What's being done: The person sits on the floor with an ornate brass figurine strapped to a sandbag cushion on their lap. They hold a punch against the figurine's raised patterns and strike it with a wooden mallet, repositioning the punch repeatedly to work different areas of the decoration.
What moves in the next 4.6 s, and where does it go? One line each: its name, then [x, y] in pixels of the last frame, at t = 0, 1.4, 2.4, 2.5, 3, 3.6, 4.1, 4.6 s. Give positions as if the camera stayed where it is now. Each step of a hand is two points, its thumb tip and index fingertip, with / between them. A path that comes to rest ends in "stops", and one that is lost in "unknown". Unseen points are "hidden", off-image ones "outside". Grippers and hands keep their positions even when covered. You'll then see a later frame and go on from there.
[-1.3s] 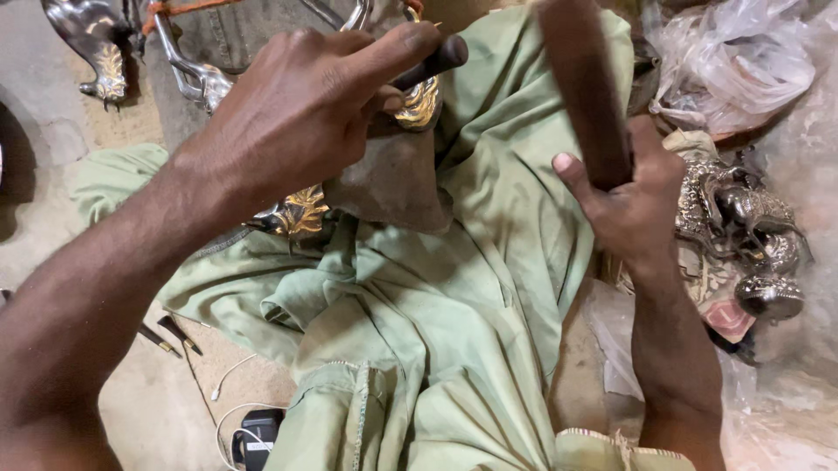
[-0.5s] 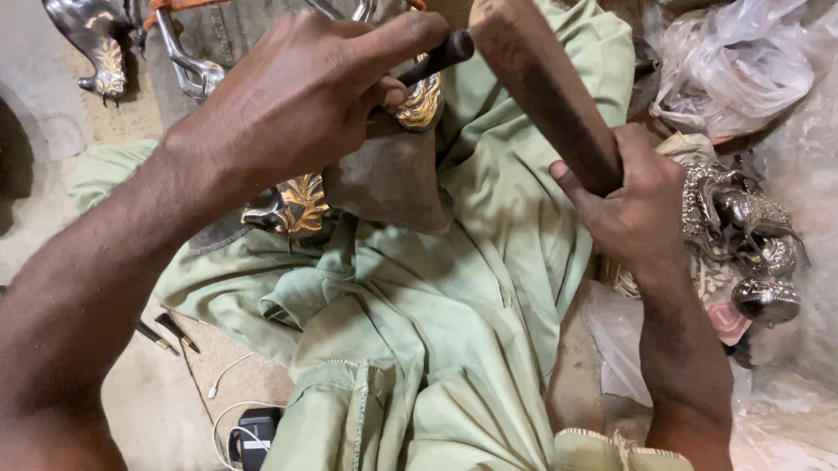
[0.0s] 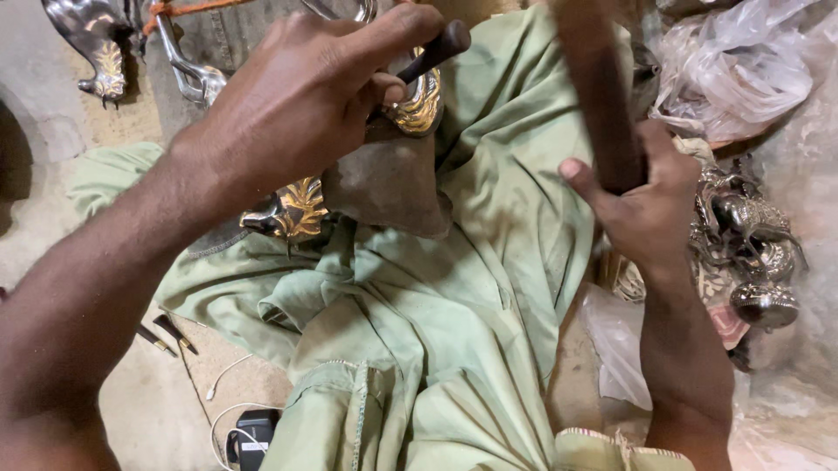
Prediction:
wooden mallet: [600, 94] [510, 150] [494, 142] [495, 143] [523, 82] outside [287, 45] [285, 78]
dark metal punch: [432, 55] [73, 332] [103, 305] stops
dark metal punch: [155, 340] [155, 340] [132, 347] [134, 346] [117, 330] [284, 134] hidden hidden
left hand: [388, 81]/[449, 26] [185, 333]/[170, 341] [177, 314]/[163, 324] [175, 318]/[162, 325] [119, 313]/[116, 309] [283, 141]/[251, 85] [282, 140]/[258, 102] [277, 142]/[253, 105]
right hand: [563, 160]/[598, 160] [487, 174]/[510, 120] [479, 176]/[502, 126] [480, 176]/[503, 126] [517, 136]/[526, 101] [498, 100]/[530, 21] [464, 74]/outside [453, 57]/outside

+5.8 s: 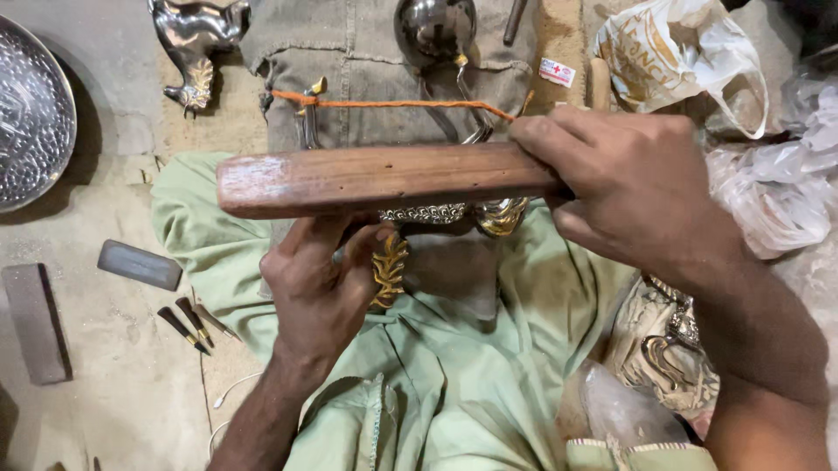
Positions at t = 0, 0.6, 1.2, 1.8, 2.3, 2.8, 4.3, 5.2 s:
wooden mallet: [395, 178] [378, 146] [395, 176] [392, 106] [420, 104] [443, 102] [385, 101] [385, 179]
left hand: [370, 226]/[362, 189] [372, 227]/[368, 203] [372, 230]/[370, 196] [376, 232]/[373, 192] [373, 237]/[375, 195] [370, 238]/[373, 200] [365, 236]/[360, 194] [357, 236]/[353, 209]
right hand: [551, 192]/[525, 129] [527, 193]/[512, 124] [548, 205]/[510, 123] [529, 197]/[523, 123] [534, 215]/[530, 128] [542, 226]/[519, 142] [551, 221]/[515, 142] [540, 209]/[504, 132]

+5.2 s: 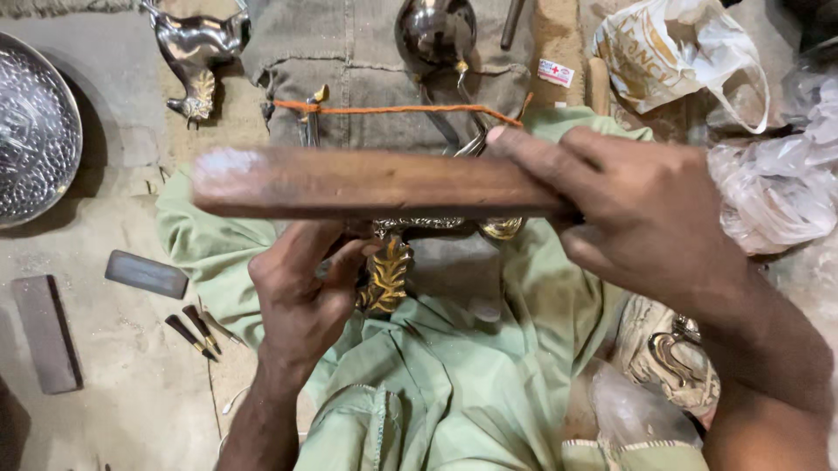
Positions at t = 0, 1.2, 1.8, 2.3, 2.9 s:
wooden mallet: [386, 184] [398, 209] [327, 119] [375, 170] [392, 204]
left hand: [360, 242]/[356, 215] [347, 254]/[342, 230] stops
right hand: [542, 210]/[504, 135] [538, 251]/[518, 178] [508, 182]/[509, 111] [525, 184]/[496, 129] [545, 215]/[513, 156]

